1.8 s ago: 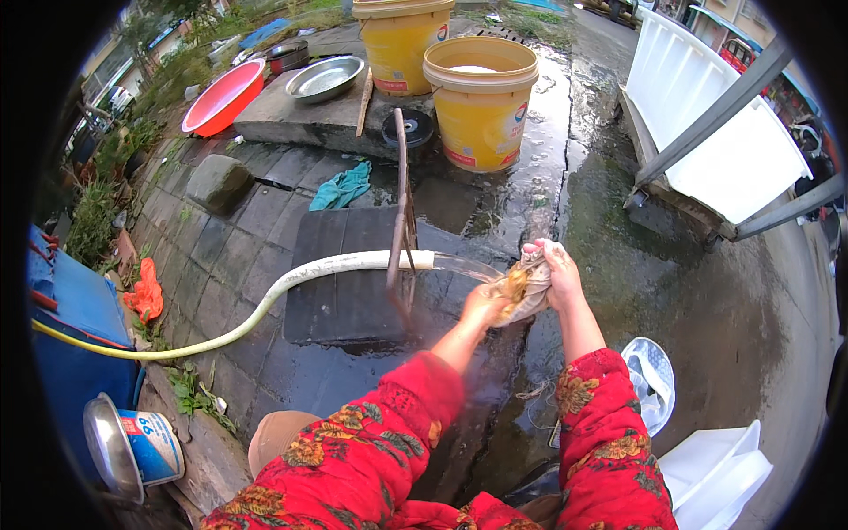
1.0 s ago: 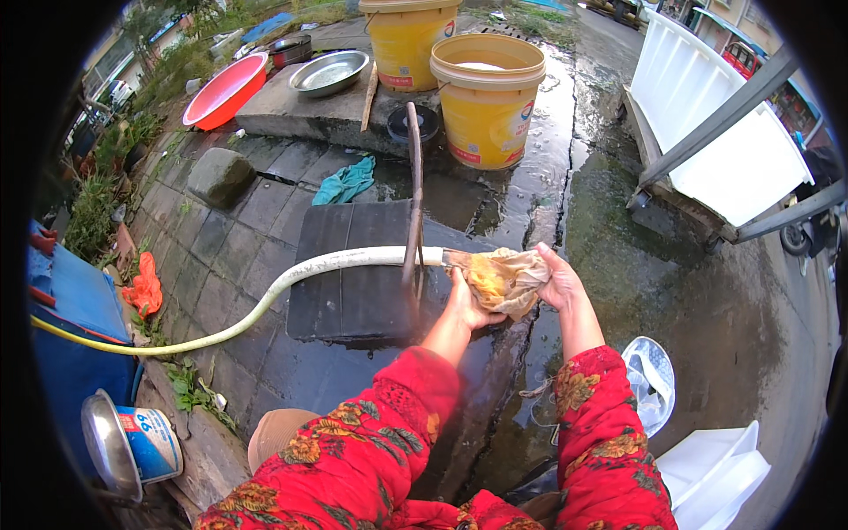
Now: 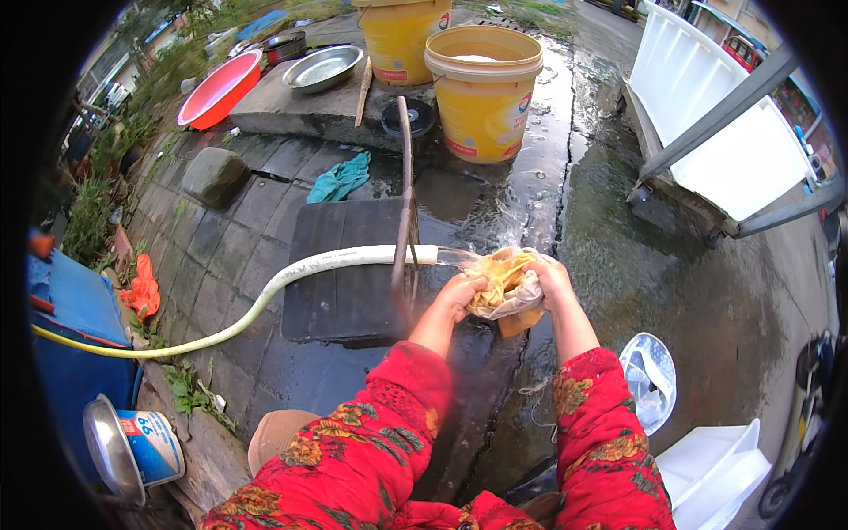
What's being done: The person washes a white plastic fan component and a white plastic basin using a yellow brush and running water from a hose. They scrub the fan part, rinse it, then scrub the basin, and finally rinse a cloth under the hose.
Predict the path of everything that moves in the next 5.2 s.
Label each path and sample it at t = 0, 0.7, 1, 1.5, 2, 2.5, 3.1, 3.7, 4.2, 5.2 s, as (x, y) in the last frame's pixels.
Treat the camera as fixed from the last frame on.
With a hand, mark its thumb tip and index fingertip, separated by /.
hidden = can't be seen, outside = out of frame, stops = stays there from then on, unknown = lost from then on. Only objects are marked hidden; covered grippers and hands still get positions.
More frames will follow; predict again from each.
stained yellowish cloth bag: (506, 286) (474, 286) (484, 286) (511, 305) (507, 292) (493, 295) (485, 277) (515, 289) (491, 253) (481, 270)
left hand: (490, 283)/(493, 273) (497, 284)/(507, 287) (493, 281)/(505, 287) (505, 279)/(512, 283) (481, 257)/(500, 260) (486, 278)/(502, 282) (499, 282)/(506, 282) (500, 263)/(506, 257) (440, 251)/(442, 245) (482, 264)/(481, 251)
right hand: (526, 265)/(524, 254) (502, 287)/(504, 287) (508, 289)/(514, 288) (502, 289)/(503, 281) (524, 306)/(526, 297) (481, 300)/(491, 282) (499, 285)/(506, 283) (524, 271)/(528, 255) (546, 242)/(539, 217) (510, 263)/(494, 254)

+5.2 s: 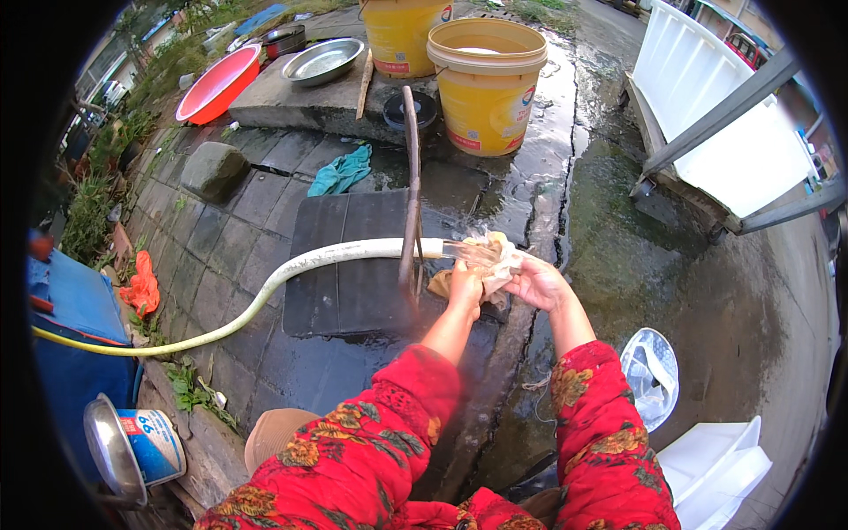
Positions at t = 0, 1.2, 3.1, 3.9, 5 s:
stained yellowish cloth bag: (485, 264) (493, 280) (490, 262) (477, 274) (475, 277)
left hand: (486, 258)/(485, 245) (451, 259)/(473, 260) (477, 242)/(503, 240) (482, 285)/(501, 294) (492, 269)/(512, 280)
right hand: (515, 257)/(498, 247) (518, 242)/(510, 244) (560, 219)/(532, 226) (520, 271)/(511, 259) (492, 284)/(495, 286)

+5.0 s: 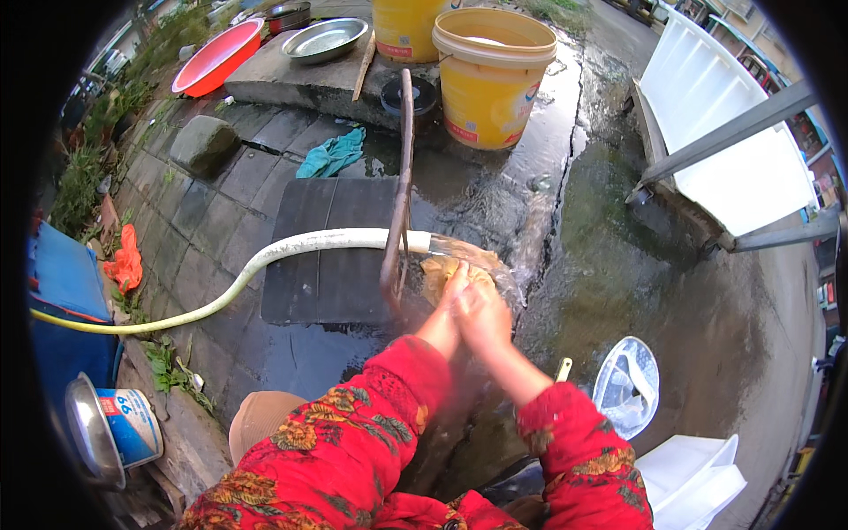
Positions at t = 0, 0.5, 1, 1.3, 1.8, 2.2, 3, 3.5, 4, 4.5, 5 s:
stained yellowish cloth bag: (461, 273) (494, 293) (465, 285) (464, 277) (478, 262) (495, 278) (481, 289) (493, 292) (488, 297) (508, 276) (505, 266)
left hand: (479, 265)/(499, 278) (490, 263)/(505, 267) (468, 259)/(495, 269) (479, 268)/(490, 273) (476, 261)/(490, 266) (471, 250)/(492, 253) (474, 264)/(484, 270) (474, 247)/(493, 251) (467, 258)/(483, 261) (476, 266)/(489, 273) (478, 257)/(493, 252)
right hand: (478, 282)/(482, 284) (519, 279)/(517, 274) (475, 308)/(481, 293) (483, 283)/(492, 279) (477, 281)/(483, 278) (494, 281)/(505, 256) (477, 274)/(489, 271) (496, 281)/(504, 256) (485, 274)/(496, 278) (526, 249)/(526, 238) (525, 248)/(537, 247)

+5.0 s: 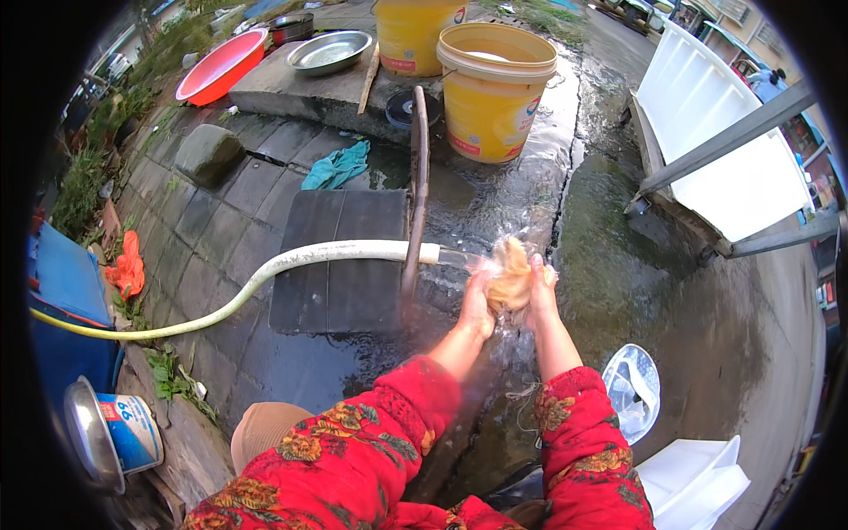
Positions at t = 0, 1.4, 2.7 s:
stained yellowish cloth bag: (509, 277) (694, 306) hidden
left hand: (482, 268)/(497, 263) (522, 267)/(523, 268) (526, 291)/(529, 295)
right hand: (528, 259)/(539, 258) (721, 287)/(703, 281) (610, 402)/(613, 402)

